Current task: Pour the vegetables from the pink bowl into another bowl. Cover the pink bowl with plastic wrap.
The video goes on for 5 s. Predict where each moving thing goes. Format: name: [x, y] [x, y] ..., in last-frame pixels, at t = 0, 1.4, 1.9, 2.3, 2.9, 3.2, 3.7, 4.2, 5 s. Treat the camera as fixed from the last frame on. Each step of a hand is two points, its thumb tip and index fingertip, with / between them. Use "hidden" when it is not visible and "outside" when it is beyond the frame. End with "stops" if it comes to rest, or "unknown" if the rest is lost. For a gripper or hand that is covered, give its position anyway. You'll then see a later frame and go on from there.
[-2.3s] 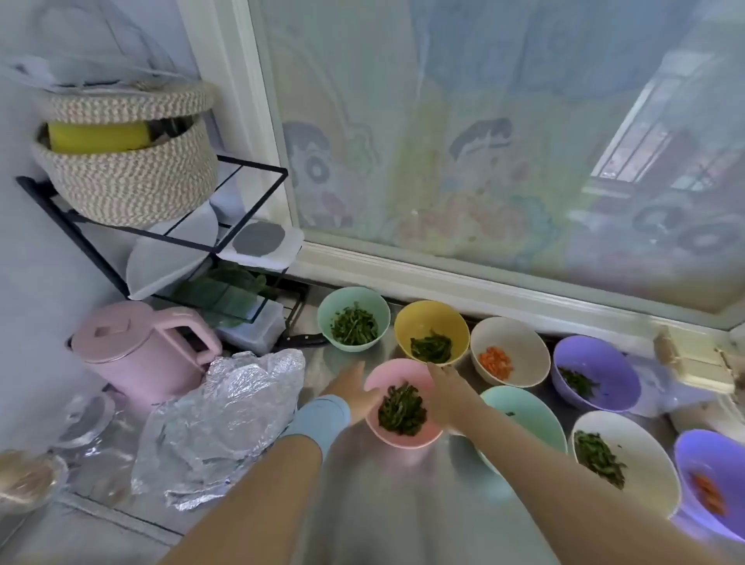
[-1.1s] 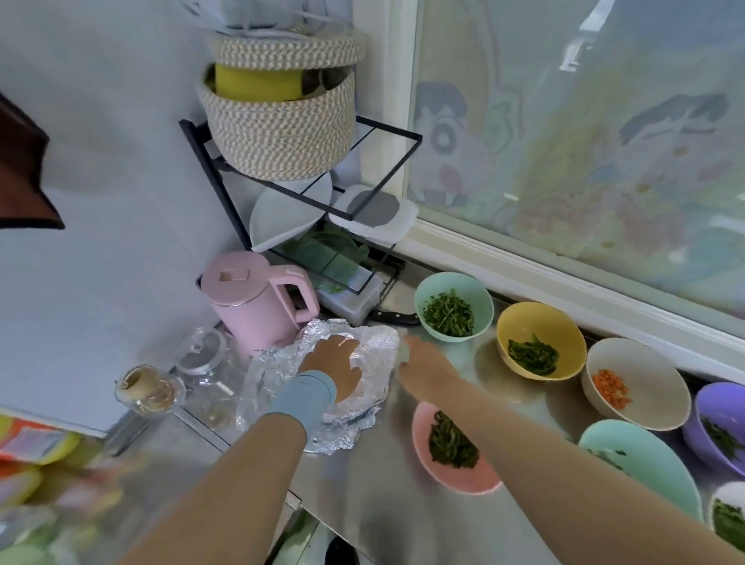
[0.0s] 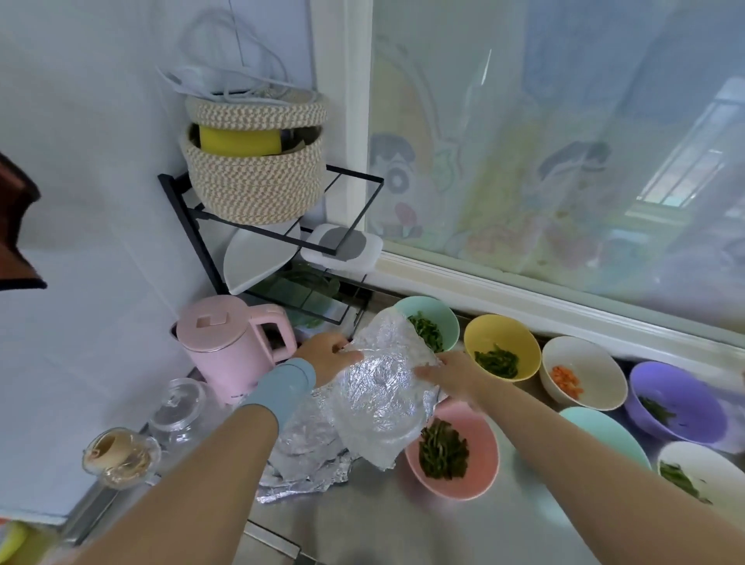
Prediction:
pink bowl: [453, 451] [453, 451] [451, 455] [449, 457] [458, 469] [460, 469] [456, 468] [461, 478] [466, 474]
aluminum foil sheet: [382, 388] [457, 443] [453, 453] [449, 455] [458, 469] [460, 469] [455, 468] [463, 482] [466, 474]
left hand: [362, 353]/[343, 358] [475, 463]/[445, 393] [457, 418]/[448, 391] [432, 418]/[435, 397] [452, 429]/[466, 400] [445, 419]/[455, 403] [446, 431]/[438, 416] [453, 436]/[477, 409] [448, 427]/[449, 413]
right hand: [414, 373]/[417, 369] [521, 436]/[500, 395] [473, 424]/[475, 401] [478, 433]/[486, 401] [516, 446]/[504, 445] [508, 437]/[492, 435] [489, 454]/[507, 431] [502, 455]/[503, 431] [502, 460]/[511, 436]

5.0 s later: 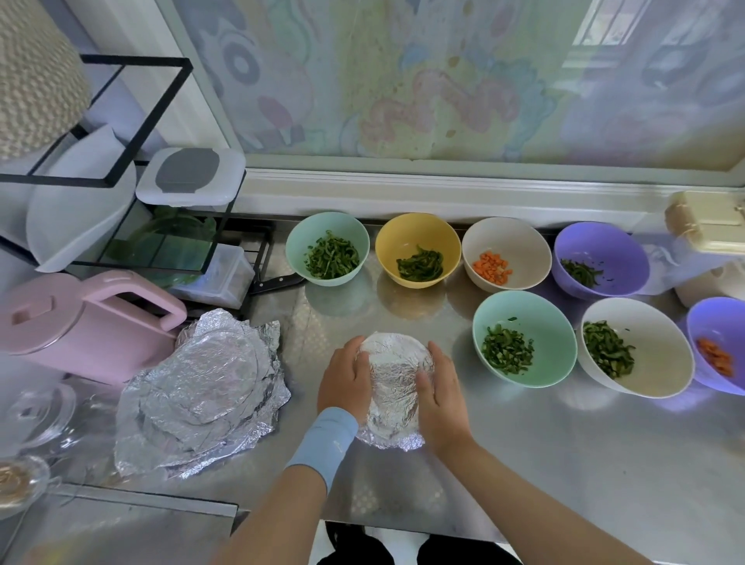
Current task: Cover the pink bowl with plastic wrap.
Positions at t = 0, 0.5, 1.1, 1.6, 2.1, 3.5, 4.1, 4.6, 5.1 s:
aluminum foil sheet: [392, 390] [391, 393] [399, 389] [401, 388] [404, 398] [410, 395] [403, 394] [394, 400] [393, 402]
left hand: [361, 352]/[364, 336] [384, 344]/[386, 324] [371, 342]/[365, 328] [365, 343]/[377, 335] [407, 343]/[410, 325] [431, 441]/[398, 340] [433, 422]/[390, 336] [372, 344]/[380, 339] [378, 343]/[387, 342]
right hand: [419, 371]/[428, 343] [419, 379]/[432, 348] [433, 358]/[433, 335] [441, 360]/[427, 343] [423, 349]/[415, 331] [411, 347]/[415, 364] [402, 344]/[394, 330] [399, 342]/[391, 338] [394, 342]/[390, 340]

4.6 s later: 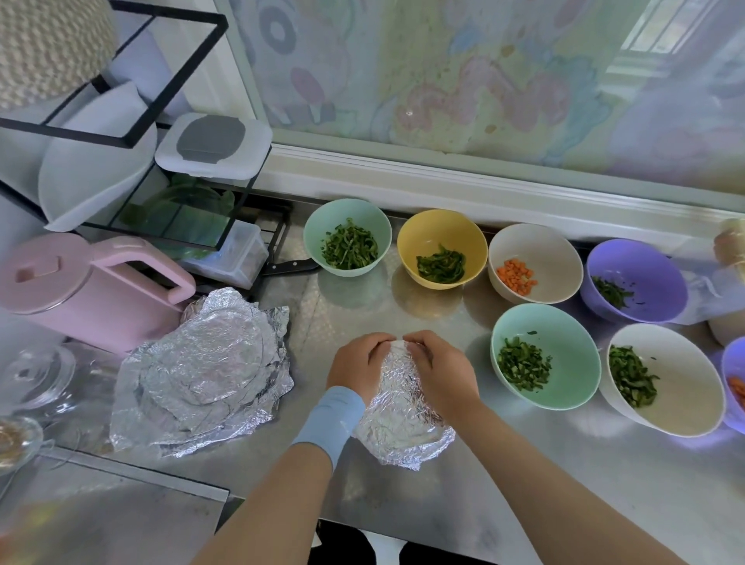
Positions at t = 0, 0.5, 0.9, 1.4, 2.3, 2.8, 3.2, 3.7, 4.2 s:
pink bowl: [402, 402] [401, 403] [403, 406] [407, 404] [412, 417] [410, 421] [415, 421] stops
aluminum foil sheet: [402, 404] [401, 406] [403, 409] [407, 407] [412, 419] [410, 424] [415, 422] stops
left hand: [385, 343]/[394, 338] [392, 343]/[401, 343] [385, 342]/[390, 351] [380, 349]/[390, 356] [389, 354]/[399, 352] [403, 355]/[408, 353] [389, 361]/[398, 361] [408, 357]/[413, 359] [391, 356]/[396, 361]
right hand: [414, 345]/[405, 339] [409, 344]/[403, 341] [404, 346]/[403, 352] [420, 349]/[416, 345] [421, 356]/[420, 348] [420, 361]/[413, 356] [430, 359]/[423, 356] [425, 362]/[426, 362] [430, 365]/[429, 363]

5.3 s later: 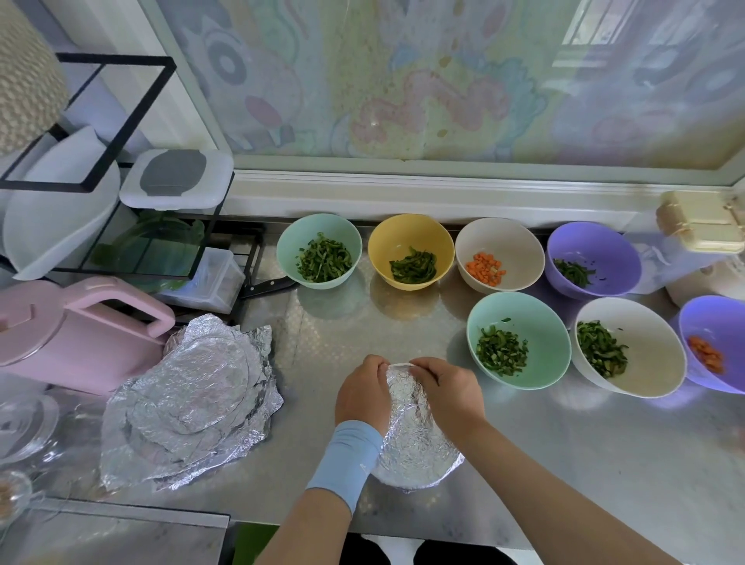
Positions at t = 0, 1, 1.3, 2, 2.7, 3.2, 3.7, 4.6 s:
left hand: [378, 361]/[384, 365] [380, 359]/[386, 356] [373, 362]/[381, 361] [383, 361]/[392, 363] [385, 358]/[396, 355] [377, 359]/[386, 361] [384, 358]/[393, 360] [385, 359]/[395, 359]
right hand: [414, 368]/[409, 367] [398, 359]/[391, 357] [401, 361]/[397, 362] [398, 362]/[389, 363] [409, 359]/[401, 360] [412, 359]/[405, 362] [421, 359]/[415, 360] [430, 364]/[421, 362]

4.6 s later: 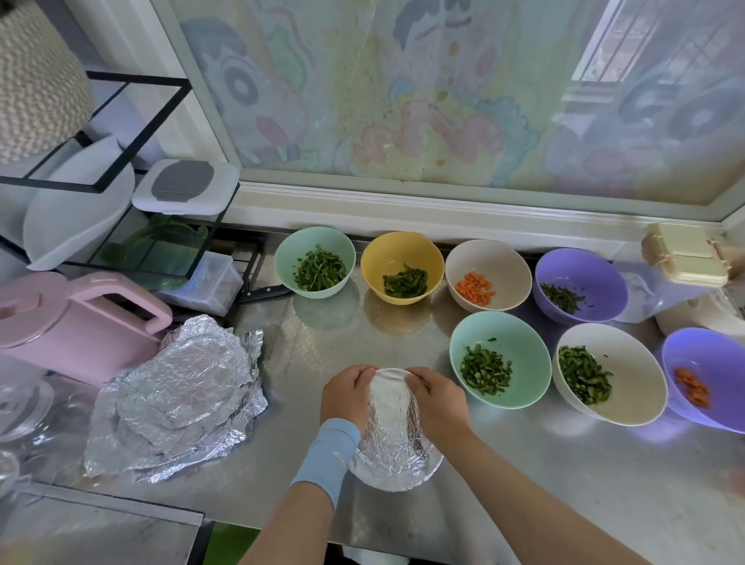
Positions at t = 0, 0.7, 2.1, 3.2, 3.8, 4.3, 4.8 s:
pink bowl: [392, 430] [396, 433] [388, 430] [387, 435] [388, 423] [377, 410] [379, 402]
aluminum foil sheet: [392, 430] [396, 433] [388, 430] [387, 433] [389, 423] [377, 409] [379, 402]
left hand: [367, 369]/[377, 370] [378, 371]/[391, 373] [363, 373]/[364, 345] [406, 448]/[375, 377] [414, 478]/[379, 380] [363, 416]/[328, 373] [323, 385]/[331, 366]
right hand: [410, 376]/[402, 375] [409, 377]/[396, 378] [397, 374]/[398, 348] [396, 418]/[403, 371] [401, 423]/[407, 379] [399, 411]/[411, 367] [413, 379]/[420, 355]

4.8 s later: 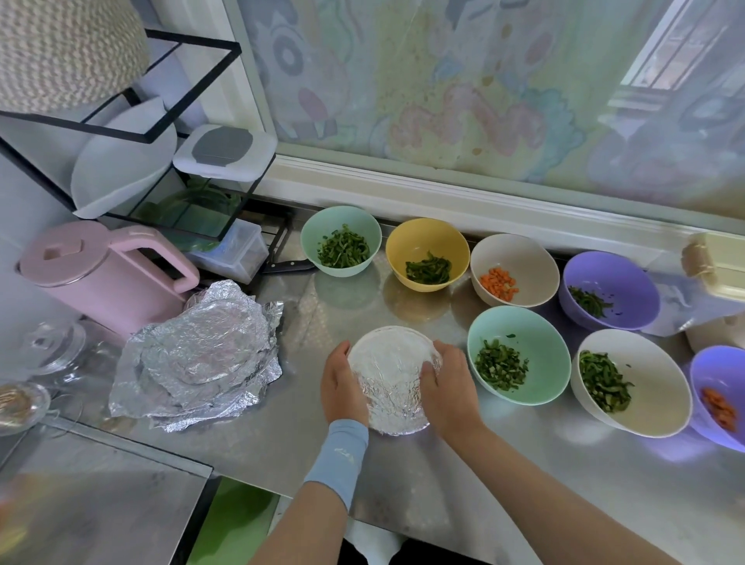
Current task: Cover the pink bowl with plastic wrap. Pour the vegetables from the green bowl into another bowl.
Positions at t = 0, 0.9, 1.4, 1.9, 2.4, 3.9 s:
pink bowl: [393, 380] [388, 367] [383, 361] [377, 362] [369, 355] [369, 355]
aluminum foil sheet: [393, 379] [388, 364] [383, 358] [377, 359] [368, 348] [368, 348]
green bowl of leafy stems: [341, 240] [341, 240] [341, 240] [341, 240] [339, 235] [430, 407]
left hand: [338, 358]/[348, 342] [342, 355]/[352, 340] [343, 370]/[346, 356] [333, 324]/[333, 339] [316, 242]/[294, 242] [393, 374]/[379, 367]
right hand: [428, 363]/[437, 341] [416, 340]/[418, 318] [408, 340]/[411, 312] [417, 329]/[426, 312] [370, 264]/[372, 269] [458, 369]/[452, 339]

